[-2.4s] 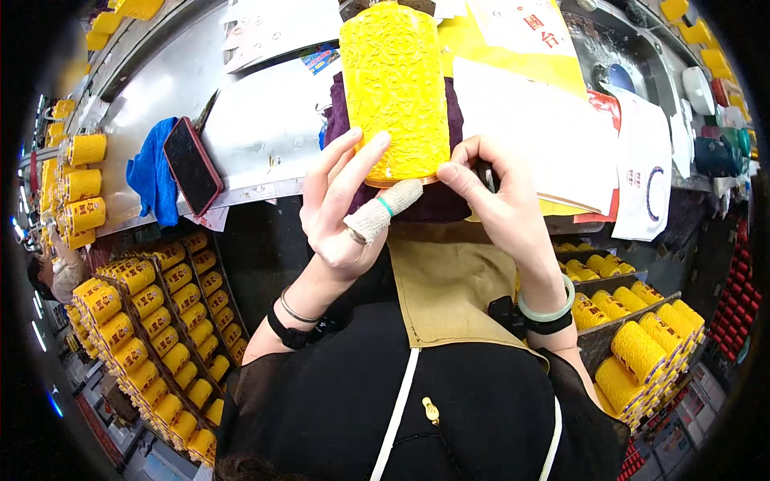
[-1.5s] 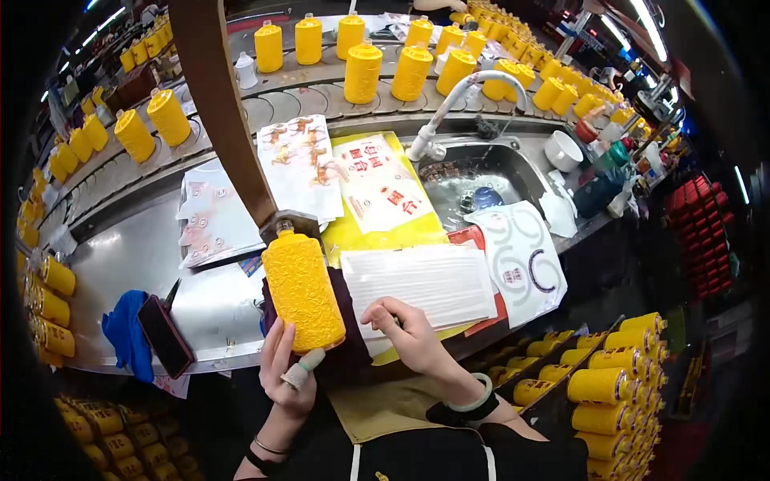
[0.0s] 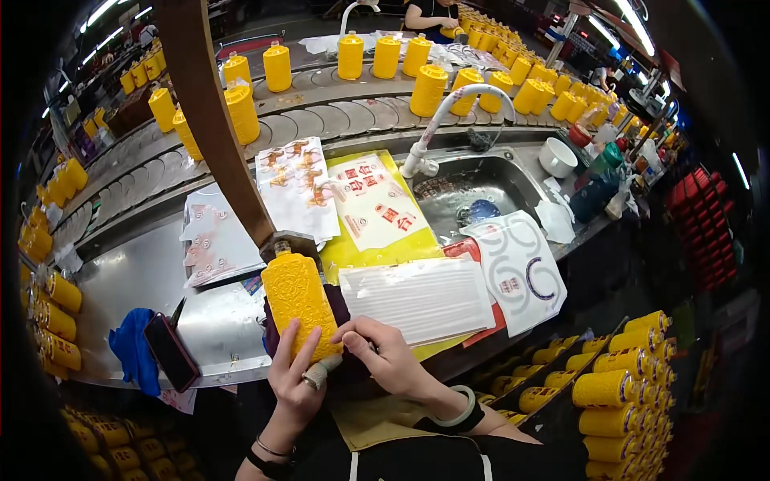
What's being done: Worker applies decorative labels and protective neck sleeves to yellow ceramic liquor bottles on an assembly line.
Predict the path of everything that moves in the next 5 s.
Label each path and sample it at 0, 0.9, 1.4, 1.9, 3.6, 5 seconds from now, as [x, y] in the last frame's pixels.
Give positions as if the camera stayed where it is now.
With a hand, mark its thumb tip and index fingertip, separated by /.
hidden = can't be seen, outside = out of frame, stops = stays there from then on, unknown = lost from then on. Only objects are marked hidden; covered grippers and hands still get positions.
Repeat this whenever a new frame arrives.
yellow embossed liquor bottle: [300, 304] [302, 307] [304, 305] [302, 308] [300, 312] [289, 291]
blue patterned curved decal strip: [529, 280] [529, 280] [529, 280] [529, 280] hidden [390, 272]
small dark scraper card: hidden hidden [394, 354] [402, 331] hidden [419, 259]
left hand: [320, 359]/[330, 356] [322, 360]/[330, 356] [318, 361]/[322, 356] [325, 352]/[294, 319] [323, 355]/[284, 309] [369, 261]/[380, 245]
right hand: [347, 333]/[339, 335] [356, 326]/[347, 333] [380, 316]/[368, 326] [371, 318]/[370, 322] [530, 243]/[533, 246] [390, 255]/[401, 262]

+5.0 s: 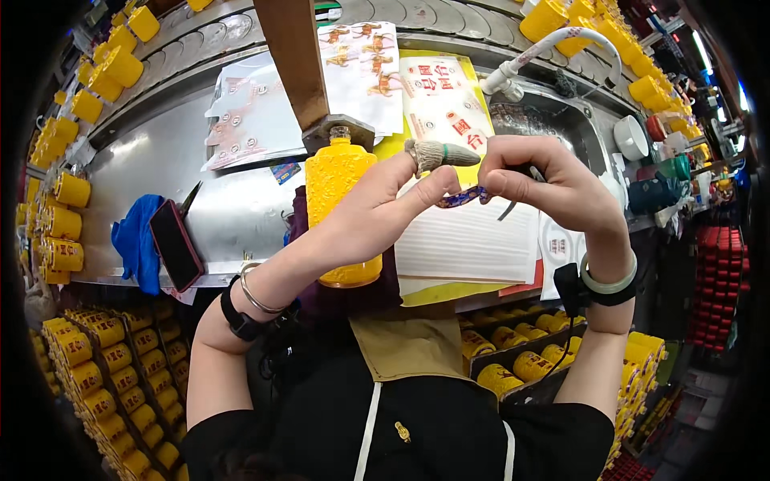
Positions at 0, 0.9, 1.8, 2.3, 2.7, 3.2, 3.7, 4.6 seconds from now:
blue patterned curved decal strip: [463, 197] [438, 193] [401, 113] [352, 116] [347, 119] [348, 121] [348, 120] [324, 140]
small dark scraper card: [515, 200] [457, 268] [447, 168] [412, 174] [412, 174] [406, 171] [405, 168] [403, 179]
left hand: [455, 182]/[465, 165] [425, 225]/[419, 187] [374, 231]/[310, 170] [377, 226]/[303, 163] [375, 208]/[326, 153] [373, 208]/[332, 159] [373, 212]/[331, 159] [352, 217]/[321, 167]
right hand: [485, 183]/[489, 194] [447, 217]/[434, 206] [411, 152]/[431, 95] [374, 147]/[391, 106] [370, 157]/[389, 115] [367, 161]/[382, 115] [366, 162]/[380, 112] [356, 203]/[354, 159]

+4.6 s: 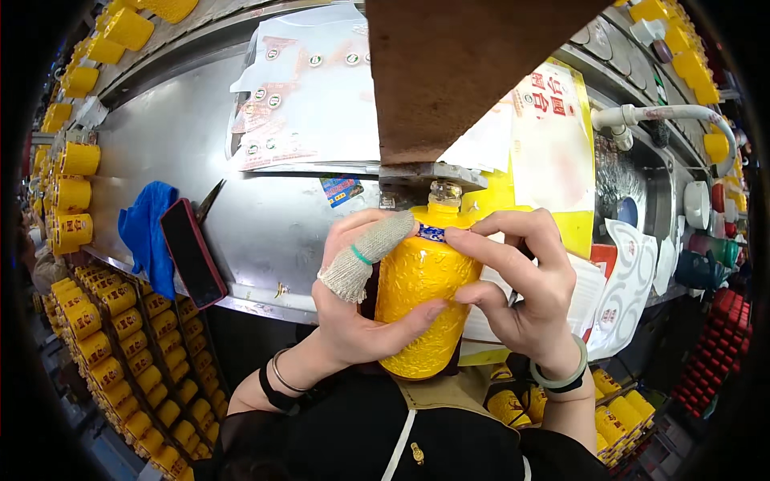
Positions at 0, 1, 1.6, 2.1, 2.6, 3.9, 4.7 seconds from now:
blue patterned curved decal strip: [433, 233] [451, 236] [450, 237] [438, 236] [443, 238] [448, 239] [441, 235]
left hand: [434, 302]/[404, 228] [446, 302]/[425, 239] [448, 306]/[426, 240] [426, 309]/[393, 228] [435, 305]/[407, 236] [446, 311]/[414, 236] [427, 314]/[392, 221]
right hand: [446, 296]/[458, 237] [470, 272]/[477, 238] [462, 273]/[472, 239] [473, 278]/[482, 232] [469, 275]/[478, 239] [463, 277]/[475, 239] [495, 273]/[500, 233]

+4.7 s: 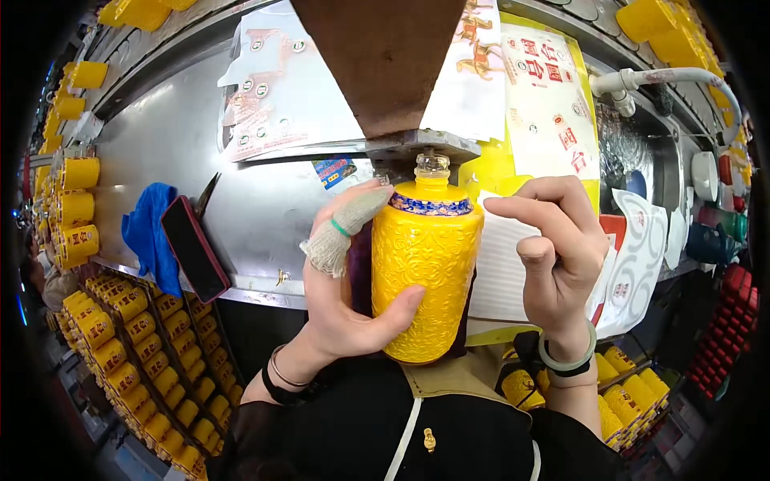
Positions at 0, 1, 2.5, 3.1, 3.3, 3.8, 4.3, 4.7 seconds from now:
blue patterned curved decal strip: [431, 207] [440, 209] [427, 207] [449, 197] [447, 195] [454, 198] [448, 193] [445, 195]
small dark scraper card: hidden hidden [520, 305] [458, 366] [451, 353] stops
left hand: [424, 294]/[379, 196] [434, 285]/[418, 218] [251, 223]/[376, 160] [271, 179]/[376, 170] [284, 179]/[376, 168] [304, 178]/[382, 167] [307, 170]/[379, 167] [315, 174]/[381, 169]
right hand: [492, 245]/[497, 202] [467, 265]/[463, 210] [449, 339]/[491, 234] [448, 320]/[475, 265] [450, 320]/[470, 258] [439, 310]/[475, 252] [455, 319]/[471, 260] [450, 323]/[479, 267]

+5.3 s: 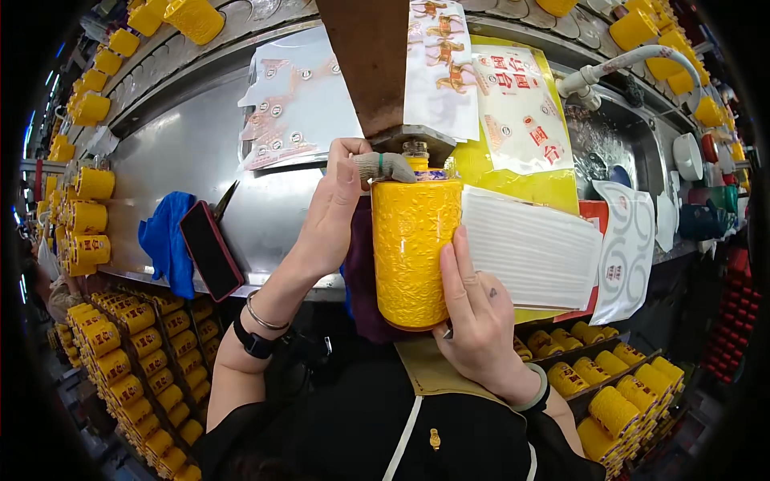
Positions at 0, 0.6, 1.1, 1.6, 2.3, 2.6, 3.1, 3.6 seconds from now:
blue patterned curved decal strip: [430, 174] [426, 175] [435, 175] [427, 170] [418, 163] stops
red Chinese character decal: [541, 141] [541, 141] [541, 141] [541, 141] [542, 137] [552, 149] [569, 139] [577, 133]
left hand: [334, 158]/[382, 161] [336, 156]/[377, 159] [341, 157]/[385, 161] [377, 171]/[405, 167] [420, 299]/[379, 233] [414, 301]/[392, 247] [408, 299]/[397, 250] [417, 299]/[388, 240]
right hand: [453, 306]/[452, 244] [446, 305]/[453, 240] [445, 300]/[465, 232] [439, 313]/[437, 251] [552, 159]/[540, 142] [557, 141]/[563, 132] [568, 127]/[572, 133] [582, 129]/[588, 128]

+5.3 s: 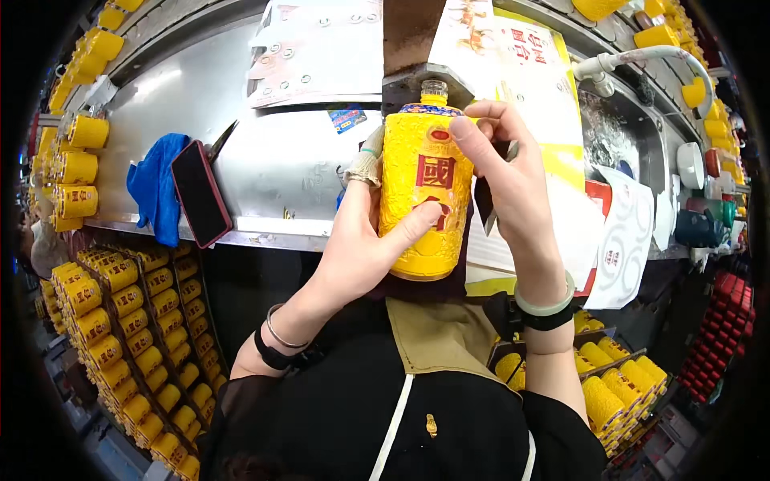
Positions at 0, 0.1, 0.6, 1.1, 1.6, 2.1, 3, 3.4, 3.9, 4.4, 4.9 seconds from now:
small dark scraper card: [487, 198] [485, 215] [478, 219] [480, 209] [482, 222] [476, 224] [476, 224] [489, 205] [488, 204] [482, 220] [482, 222]
left hand: [436, 204]/[401, 139] [420, 187]/[393, 132] [424, 170]/[397, 125] [434, 181]/[398, 127] [408, 166]/[388, 122] [418, 170]/[391, 123] [416, 167]/[391, 125] [432, 179]/[394, 126] [430, 178]/[397, 129] [416, 162]/[387, 119] [416, 160]/[391, 121]
right hand: [448, 127]/[461, 119] [464, 140]/[472, 132] [445, 172]/[473, 149] [441, 137]/[469, 120] [461, 153]/[475, 130] [444, 169]/[474, 132] [446, 171]/[476, 131] [447, 142]/[462, 119] [444, 137]/[462, 122] [444, 171]/[472, 128] [441, 180]/[472, 129]

